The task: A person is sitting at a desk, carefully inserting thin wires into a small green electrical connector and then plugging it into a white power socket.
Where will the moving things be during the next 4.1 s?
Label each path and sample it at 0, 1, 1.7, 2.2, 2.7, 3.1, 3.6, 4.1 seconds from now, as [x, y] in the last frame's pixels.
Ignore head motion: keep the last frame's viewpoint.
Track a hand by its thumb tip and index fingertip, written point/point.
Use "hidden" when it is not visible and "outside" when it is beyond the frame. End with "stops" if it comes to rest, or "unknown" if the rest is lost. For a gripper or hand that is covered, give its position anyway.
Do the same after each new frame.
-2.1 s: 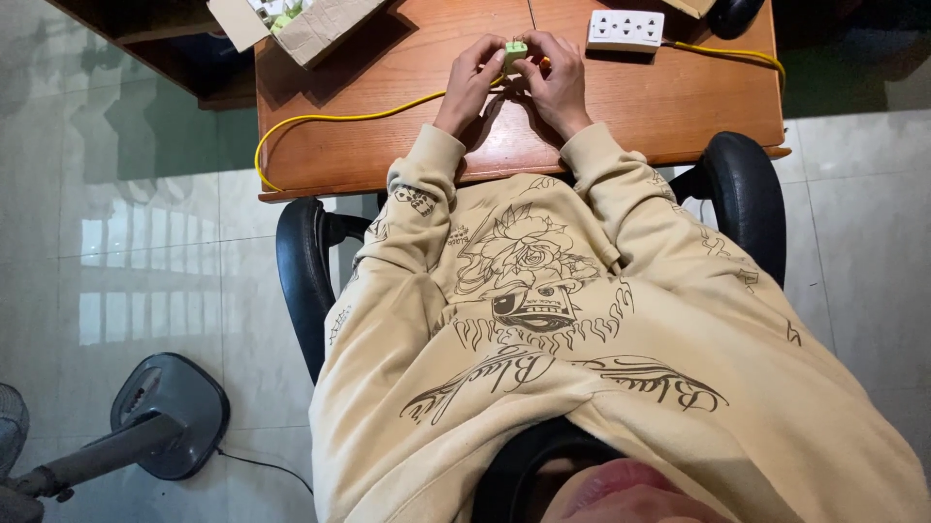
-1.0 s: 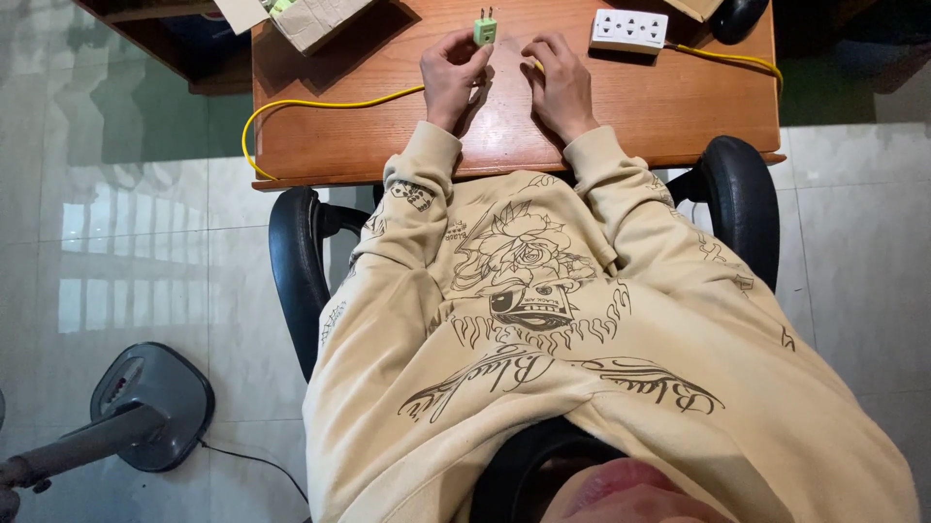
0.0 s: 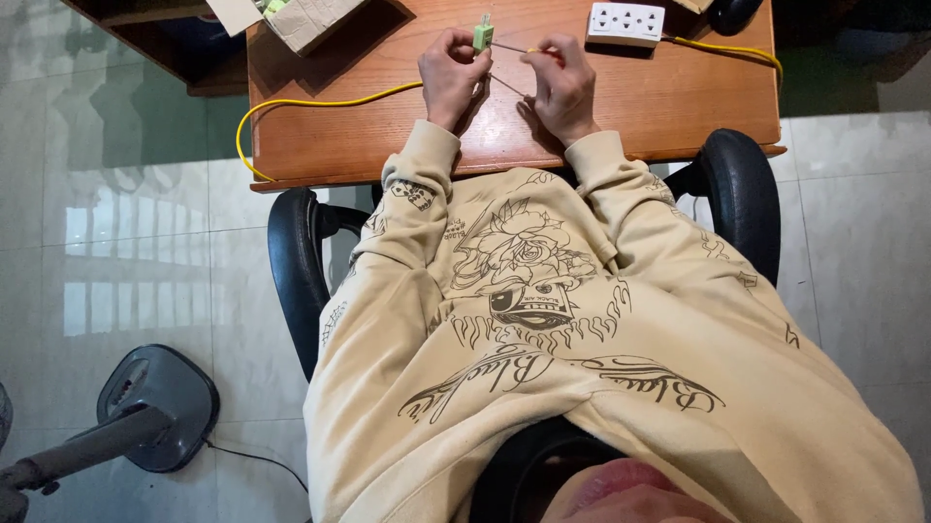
right hand: [532, 51]/[531, 53] [525, 58]/[531, 43] [524, 58]/[540, 45] [532, 55]/[542, 36] [529, 59]/[540, 52] [521, 60]/[541, 58] [530, 57]/[549, 58] [527, 57]/[542, 47]

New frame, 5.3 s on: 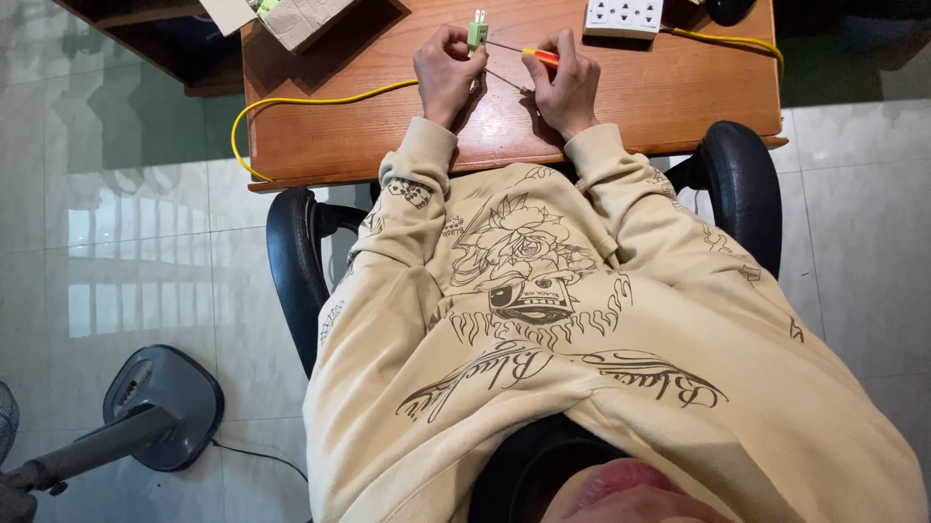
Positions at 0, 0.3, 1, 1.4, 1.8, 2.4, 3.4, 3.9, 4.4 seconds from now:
red and yellow screwdriver: [534, 54] [533, 52] [533, 55] [533, 59] [532, 58] [530, 55] [535, 42] outside outside
left hand: [484, 47]/[475, 42] [484, 48]/[475, 42] [483, 48]/[475, 43] [484, 48]/[473, 40] [481, 48]/[473, 39] [481, 47]/[472, 37] [477, 44]/[466, 29] [471, 38]/[460, 27] [476, 44]/[470, 30]
right hand: [524, 51]/[542, 50] [528, 49]/[543, 47] [525, 51]/[543, 51] [517, 55]/[543, 60] [515, 61]/[543, 60] [523, 55]/[536, 44] [532, 43]/[532, 28] [503, 8]/outside [630, 31]/outside

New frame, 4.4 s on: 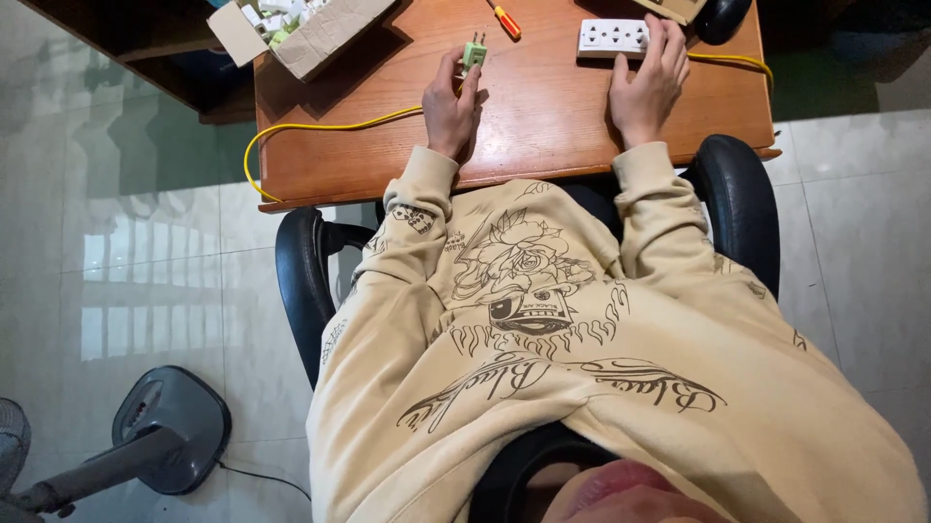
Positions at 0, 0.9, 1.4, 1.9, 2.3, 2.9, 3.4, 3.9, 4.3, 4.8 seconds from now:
green plug with yellow cord: [474, 55] [493, 71] hidden hidden hidden [485, 87] stops
white power strip: [614, 38] [535, 73] [524, 77] [523, 81] [522, 85] [504, 94] [506, 85] stops
left hand: [477, 65]/[471, 53] [493, 78]/[489, 55] [497, 66]/[502, 58] [503, 79]/[493, 64] [503, 77]/[495, 65] [492, 161]/[501, 158] [496, 151]/[505, 135] [515, 182]/[496, 99] [533, 285]/[565, 244] [546, 291]/[577, 240]
right hand: [624, 51]/[647, 16] [532, 95]/[561, 57] [520, 101]/[545, 61] [520, 104]/[542, 63] [522, 104]/[541, 63] [500, 117]/[517, 61] [507, 103]/[519, 71] [459, 211]/[412, 155] [517, 299]/[475, 252] [513, 294]/[485, 266]

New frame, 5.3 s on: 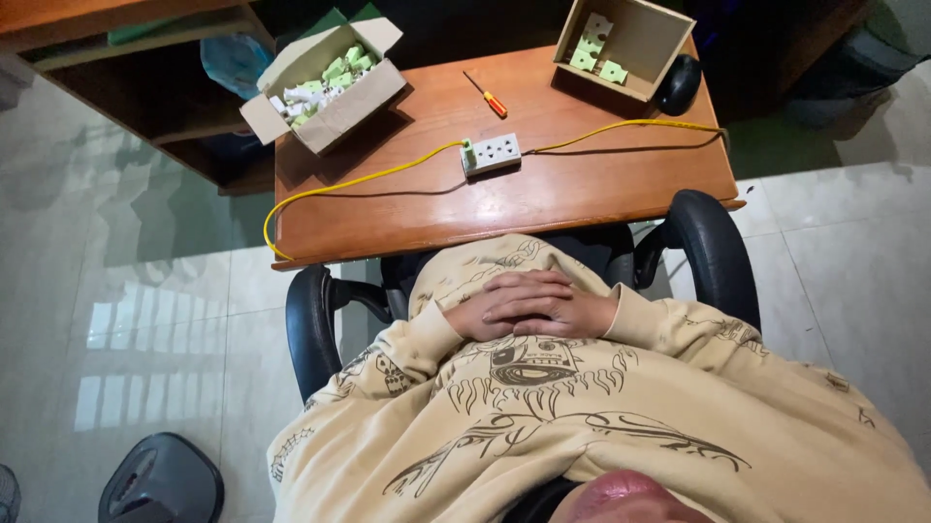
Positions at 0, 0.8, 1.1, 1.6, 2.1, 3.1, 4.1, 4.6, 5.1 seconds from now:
left hand: [538, 337]/[568, 297] [533, 325]/[569, 296] [536, 324]/[575, 296] [558, 325]/[594, 302] [538, 300]/[578, 287] [542, 328]/[575, 290] [542, 329]/[579, 288] unknown
right hand: [503, 334]/[479, 312] [502, 332]/[478, 310] [509, 335]/[485, 308] [524, 345]/[497, 322] [497, 331]/[476, 308] [507, 336]/[484, 313] stops

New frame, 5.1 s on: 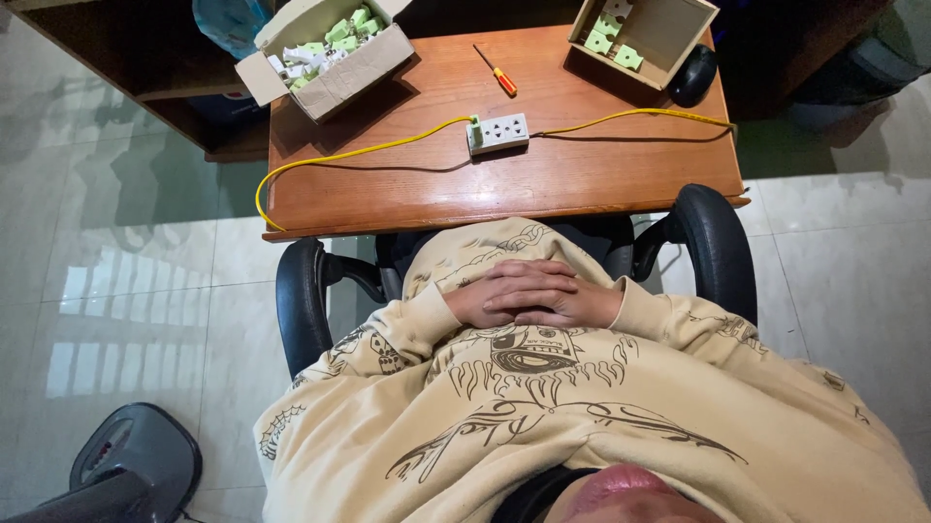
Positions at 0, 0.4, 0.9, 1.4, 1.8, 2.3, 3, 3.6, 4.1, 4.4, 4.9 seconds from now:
right hand: [503, 323]/[480, 300] [505, 321]/[482, 298] [506, 321]/[482, 301] [507, 325]/[482, 302] [506, 324]/[482, 300] [506, 324]/[483, 300] [509, 324]/[485, 303] [538, 185]/[527, 145] [502, 157]/[516, 98] [496, 145]/[506, 94] [498, 143]/[502, 110]

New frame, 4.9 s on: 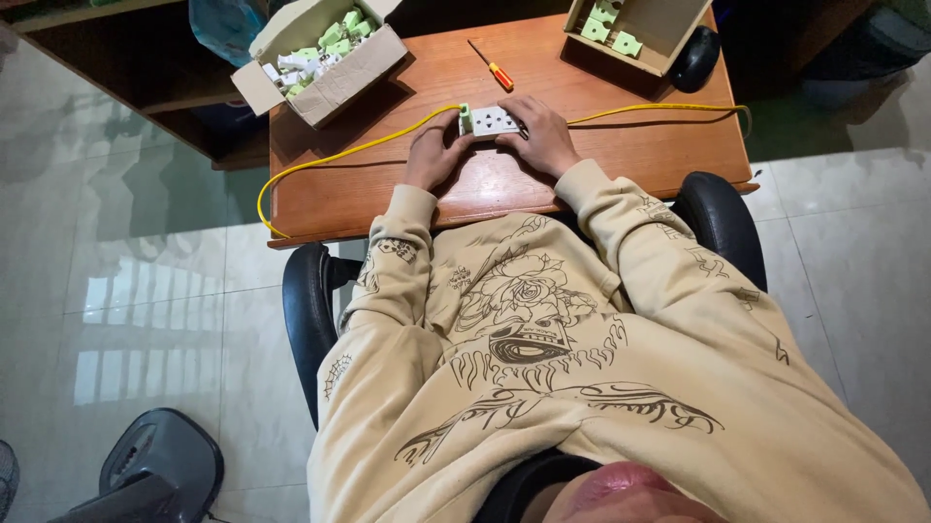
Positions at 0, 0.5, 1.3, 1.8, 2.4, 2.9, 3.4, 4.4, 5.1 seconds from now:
green plug with yellow cord: [465, 118] [468, 115] [487, 103] stops
left hand: [474, 134]/[462, 106] [478, 120]/[469, 109] [493, 112]/[485, 93] [496, 115]/[487, 101] [463, 169]/[460, 138] [523, 266]/[530, 214] unknown
right hand: [495, 135]/[497, 101] [498, 135]/[497, 104] [498, 133]/[495, 102] [496, 129]/[495, 101] [475, 136]/[471, 92] [492, 295]/[446, 226] [524, 311]/[481, 264] stops

